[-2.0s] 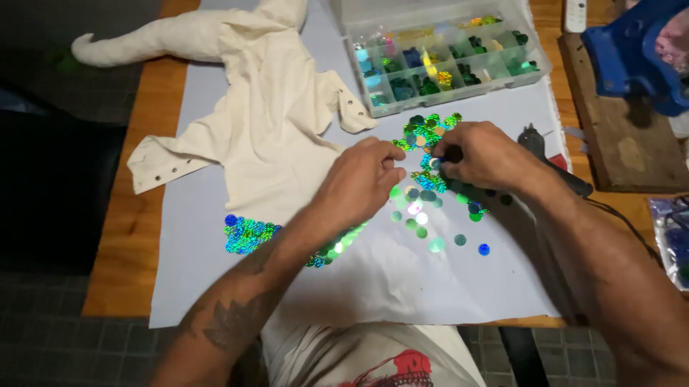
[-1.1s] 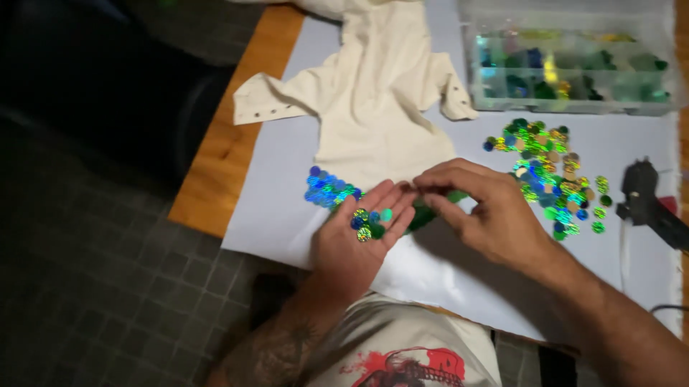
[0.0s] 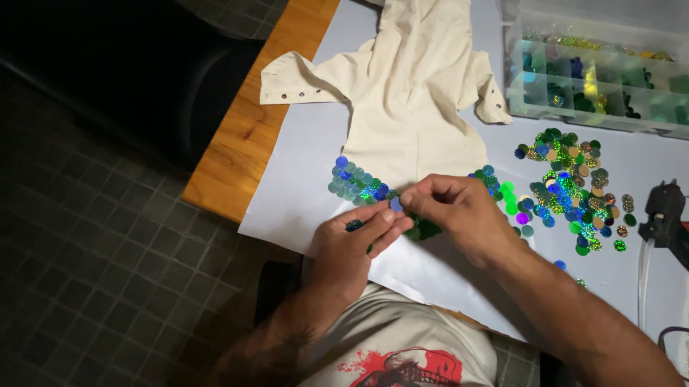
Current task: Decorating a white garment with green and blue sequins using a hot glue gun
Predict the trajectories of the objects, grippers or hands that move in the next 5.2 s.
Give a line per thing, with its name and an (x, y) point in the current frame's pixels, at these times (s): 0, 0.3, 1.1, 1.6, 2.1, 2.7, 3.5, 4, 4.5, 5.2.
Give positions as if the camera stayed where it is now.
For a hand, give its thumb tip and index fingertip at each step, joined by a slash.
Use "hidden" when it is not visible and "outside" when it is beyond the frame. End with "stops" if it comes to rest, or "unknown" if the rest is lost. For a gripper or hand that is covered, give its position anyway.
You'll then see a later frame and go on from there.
handful of green and blue sequins: (356, 227) (367, 232) (372, 234) (373, 232) (374, 236) (379, 243) (375, 244) (370, 243) (369, 241) (393, 252)
pale blue sequin: (396, 203) (404, 206) (416, 220) (414, 229) (440, 210) (451, 194) (431, 194) (419, 195) stops
left hand: (390, 213)/(389, 202) (401, 214)/(402, 212) (414, 226)/(407, 219) (407, 232)/(406, 229) (416, 233)/(413, 226) (421, 242)/(417, 233) (411, 236)/(412, 236) (402, 232)/(407, 230) (403, 231)/(408, 227) (411, 217)/(421, 216)
right hand: (401, 197)/(403, 204) (414, 205)/(412, 207) (420, 222)/(417, 227) (422, 229)/(418, 223) (442, 209)/(439, 215) (459, 189)/(460, 194) (423, 192)/(425, 197) (490, 158)/(488, 160) (438, 225)/(427, 205) (427, 229)/(431, 224)

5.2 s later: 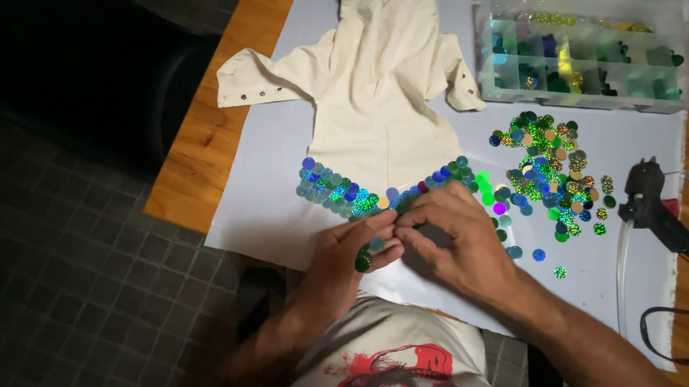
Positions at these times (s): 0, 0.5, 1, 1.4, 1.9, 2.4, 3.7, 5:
handful of green and blue sequins: (366, 256) (372, 248) (374, 249) (370, 252) (366, 245) (364, 245) (352, 252) (363, 244)
turquoise glitter sequin: (377, 244) (393, 244) (398, 244) (404, 235) (409, 237) (409, 231) (400, 192) (400, 192)
left hand: (381, 220)/(395, 215) (393, 239)/(399, 215) (395, 248)/(401, 214) (408, 244)/(404, 236) (401, 235)/(399, 233) (402, 234)/(401, 230) (357, 217)/(376, 223) (307, 203)/(380, 192)
right hand: (397, 232)/(401, 226) (543, 157)/(535, 121) (404, 246)/(398, 239) (415, 224)/(414, 236) (415, 246)/(413, 238) (416, 223)/(422, 232) (427, 176)/(425, 176) (412, 222)/(403, 210)

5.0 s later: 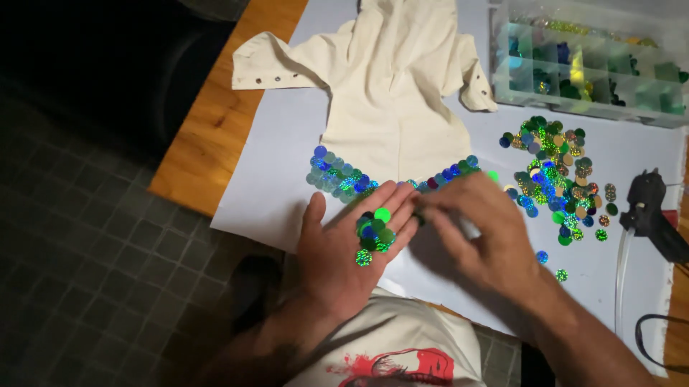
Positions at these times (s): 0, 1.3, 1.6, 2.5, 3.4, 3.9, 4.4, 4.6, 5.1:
handful of green and blue sequins: (374, 234) (374, 240) (379, 244) (384, 263) (370, 256) (371, 252) (378, 245) (384, 243) (391, 247)
green glitter sequin: hidden (413, 220) (416, 223) (423, 182) stops
left hand: (321, 190)/(394, 184) (405, 223)/(409, 230) (415, 231)/(421, 235) (403, 230)/(415, 239) (363, 212)/(405, 231) (360, 208)/(405, 228) (353, 199)/(411, 206) (351, 194)/(418, 200) (347, 193)/(422, 196)
right hand: (428, 213)/(420, 201) (423, 222)/(418, 220) (423, 221)/(423, 227) (425, 177)/(427, 181) (451, 209)/(419, 181) (453, 201)/(418, 180) (430, 190)/(431, 181) (436, 178)/(453, 177) (398, 254)/(393, 230)

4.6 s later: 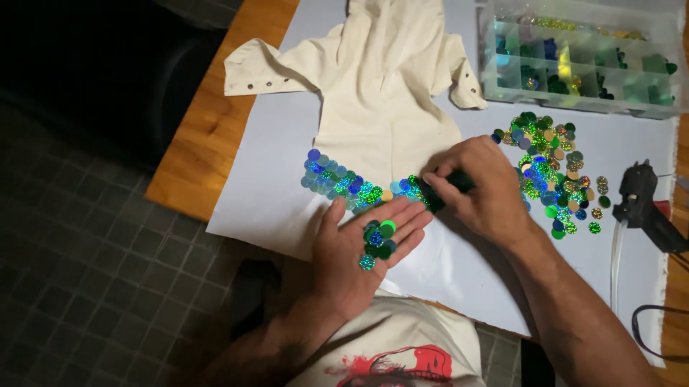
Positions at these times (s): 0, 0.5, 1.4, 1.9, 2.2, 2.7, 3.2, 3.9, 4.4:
handful of green and blue sequins: (377, 242) (385, 246) (383, 263) (383, 264) (383, 268) (391, 269) (389, 267) (383, 259) (383, 260)
dark blue sequin: hidden hidden (406, 226) (410, 221) (415, 219) (416, 223) (425, 222) (426, 182) (420, 178)
left hand: (343, 195)/(409, 199) (339, 194)/(414, 194) (396, 222)/(403, 226) (403, 226)/(400, 226) (403, 231)/(403, 238) (413, 235)/(421, 236) (414, 233)/(417, 244) (395, 223)/(395, 264) (396, 223)/(392, 256)
right hand: (427, 177)/(443, 175) (389, 252)/(385, 229) (403, 238)/(413, 232) (418, 215)/(418, 220) (424, 214)/(422, 213) (423, 216)/(421, 222) (431, 216)/(427, 218) (431, 173)/(429, 179) (422, 173)/(423, 177)

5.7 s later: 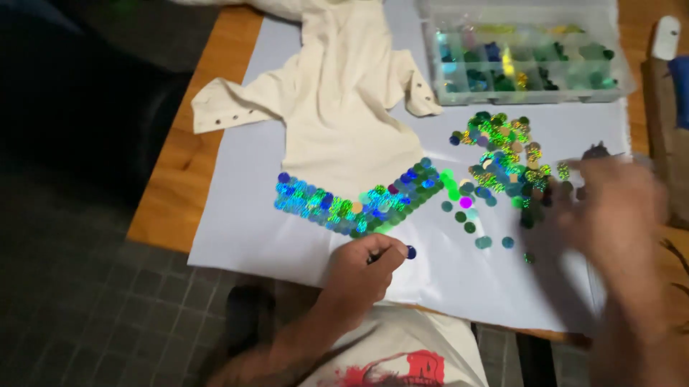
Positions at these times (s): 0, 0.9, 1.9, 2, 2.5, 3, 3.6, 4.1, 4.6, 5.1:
black hot glue gun: (598, 154) (475, 177) (406, 174) (407, 174) (408, 169) (416, 165) (422, 160) (405, 168) (420, 158) (442, 166)
handful of green and blue sequins: (374, 258) hidden (417, 265) stops
dark blue sequin: (410, 253) (469, 280) hidden hidden hidden hidden hidden hidden hidden (432, 251)
left hand: (402, 249)/(405, 257) (463, 280)/(459, 278) (427, 254)/(422, 251) stops
right hand: (559, 188)/(569, 163) (468, 191)/(489, 223) (412, 179)/(460, 203) (411, 178)/(459, 203) (409, 177)/(453, 199) (413, 172)/(461, 196) (417, 165)/(465, 196) (402, 177)/(448, 202) (414, 167)/(460, 200) (448, 188)/(449, 169)

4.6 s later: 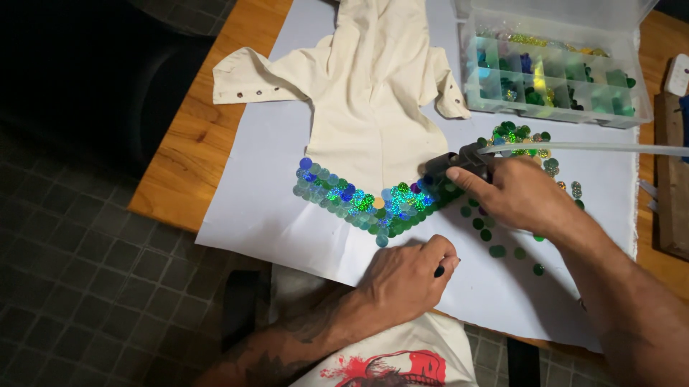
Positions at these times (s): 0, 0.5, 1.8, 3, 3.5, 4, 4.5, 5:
black hot glue gun: (463, 164) (482, 175) (605, 201) stops
handful of green and blue sequins: (439, 271) (436, 271) (385, 233) (380, 248) (373, 243) (373, 244) (372, 242) (354, 233)
dark blue sequin: hidden (457, 259) (427, 219) (414, 180) stops
left hand: (450, 263)/(445, 258) (448, 262)/(444, 258) (419, 218)/(423, 225) (412, 233)/(415, 222) (397, 224)/(408, 220) (396, 223)/(407, 220) (376, 210)/(403, 211) (349, 199)/(381, 199)
right hand: (451, 172)/(492, 211) (484, 198)/(484, 179) (436, 214)/(433, 224) (418, 178)/(429, 175) (439, 189)/(455, 176) (447, 196)/(442, 202) (457, 190)/(463, 197) (473, 180)/(495, 165)

